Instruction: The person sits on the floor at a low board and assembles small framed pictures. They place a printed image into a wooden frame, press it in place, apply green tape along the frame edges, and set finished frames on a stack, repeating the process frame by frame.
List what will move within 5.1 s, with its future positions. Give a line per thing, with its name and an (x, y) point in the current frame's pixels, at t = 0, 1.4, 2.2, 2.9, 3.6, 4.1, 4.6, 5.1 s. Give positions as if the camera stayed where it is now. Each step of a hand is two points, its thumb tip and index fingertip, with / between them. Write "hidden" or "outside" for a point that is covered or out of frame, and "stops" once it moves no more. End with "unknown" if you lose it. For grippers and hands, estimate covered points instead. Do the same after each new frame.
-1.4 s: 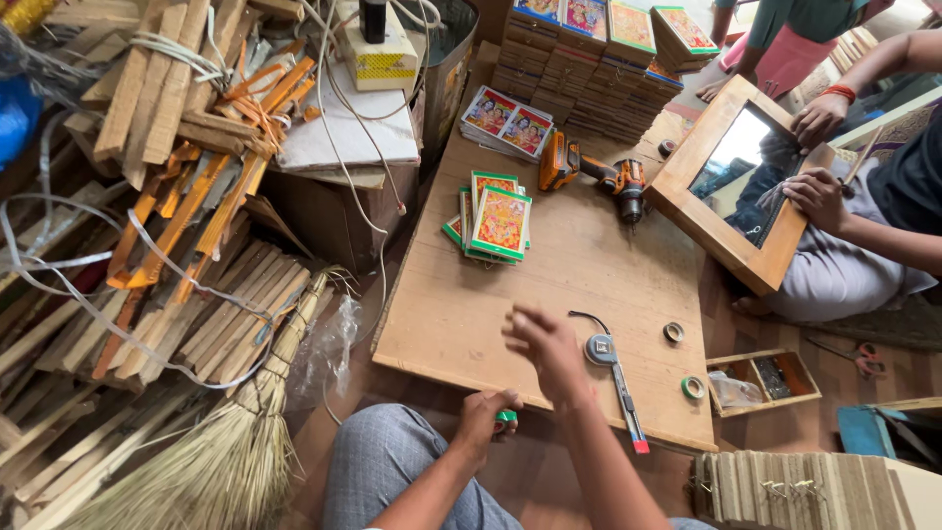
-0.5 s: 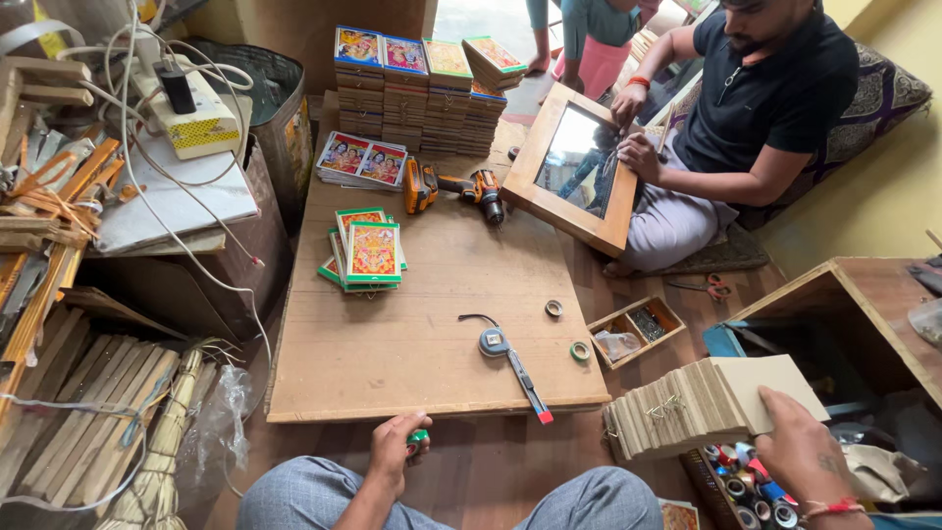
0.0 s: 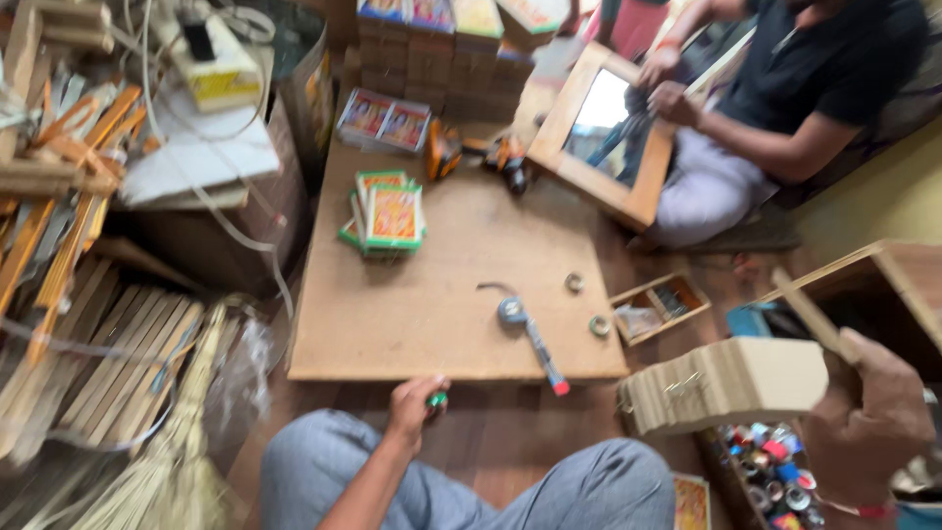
green tape roll: (437, 400) (431, 417) (406, 412) (399, 406) (436, 411) hidden hidden hidden
beige backing board with hook: (812, 317) (453, 352) stops
orange printed picture: (689, 502) (689, 502) (684, 508) outside (459, 355) stops
left hand: (438, 375)/(446, 383) (434, 384)/(440, 395) (414, 393)/(415, 396) (398, 380)/(400, 381) (443, 385)/(446, 396) (425, 372)/(417, 364) (435, 374)/(431, 354) (436, 374)/(431, 355)
right hand: (848, 362)/(850, 347) (446, 412)/(446, 396) (659, 517)/(715, 521) outside (501, 344)/(516, 318) (484, 355)/(488, 343) stops

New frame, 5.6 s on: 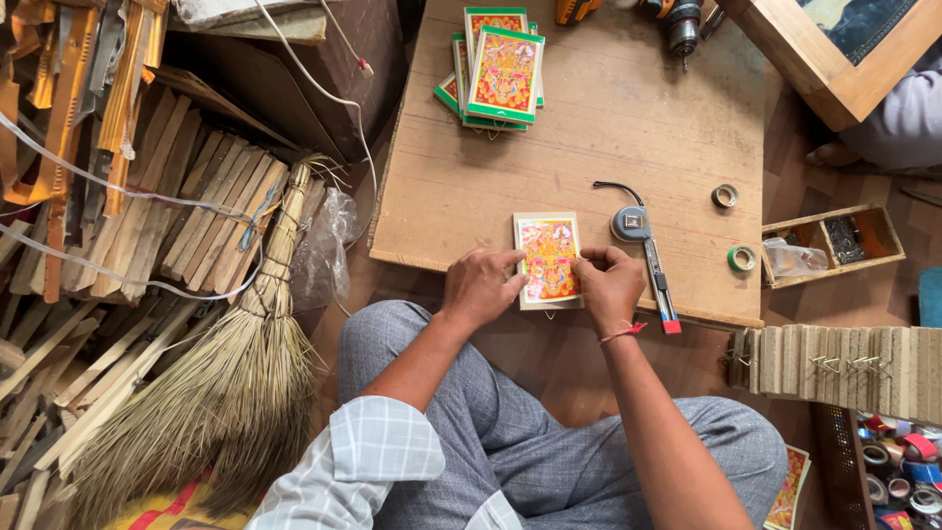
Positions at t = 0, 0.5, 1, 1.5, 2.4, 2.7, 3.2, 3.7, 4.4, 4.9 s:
grey-blue tape measure: (631, 224) (631, 224) (631, 224) (632, 225) (548, 240) stops
left hand: (525, 279)/(523, 257) (527, 279)/(523, 257) (527, 280)/(523, 258) (526, 279)/(523, 256) (527, 275)/(522, 251) (523, 292)/(512, 295) (525, 298)/(518, 303) (526, 298)/(520, 303) (530, 299)/(524, 304) (548, 330)/(548, 282)
right hand: (579, 258)/(585, 252) (577, 259)/(583, 254) (574, 260)/(583, 256) (615, 233)/(643, 213) (577, 277)/(605, 244) (597, 304)/(596, 302) (583, 296)/(584, 294) (583, 295)/(585, 296) (590, 307)/(590, 289) (568, 326)/(559, 312)

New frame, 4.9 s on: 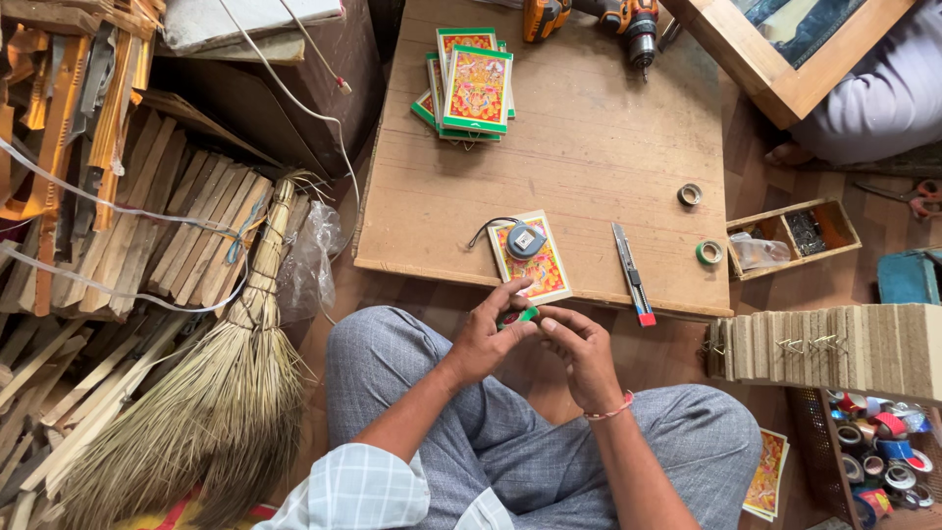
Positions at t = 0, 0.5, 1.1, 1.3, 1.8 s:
green tape roll: (525, 315) (528, 322) (511, 320) (492, 312) hidden
left hand: (530, 328)/(528, 283) (534, 332)/(543, 291) (534, 323)/(509, 326) (520, 309)/(493, 321) (516, 306)/(507, 307)
right hand: (550, 325)/(540, 312) (549, 321)/(541, 312) (555, 312)/(554, 311) (574, 293)/(579, 293) (572, 292)/(577, 291)

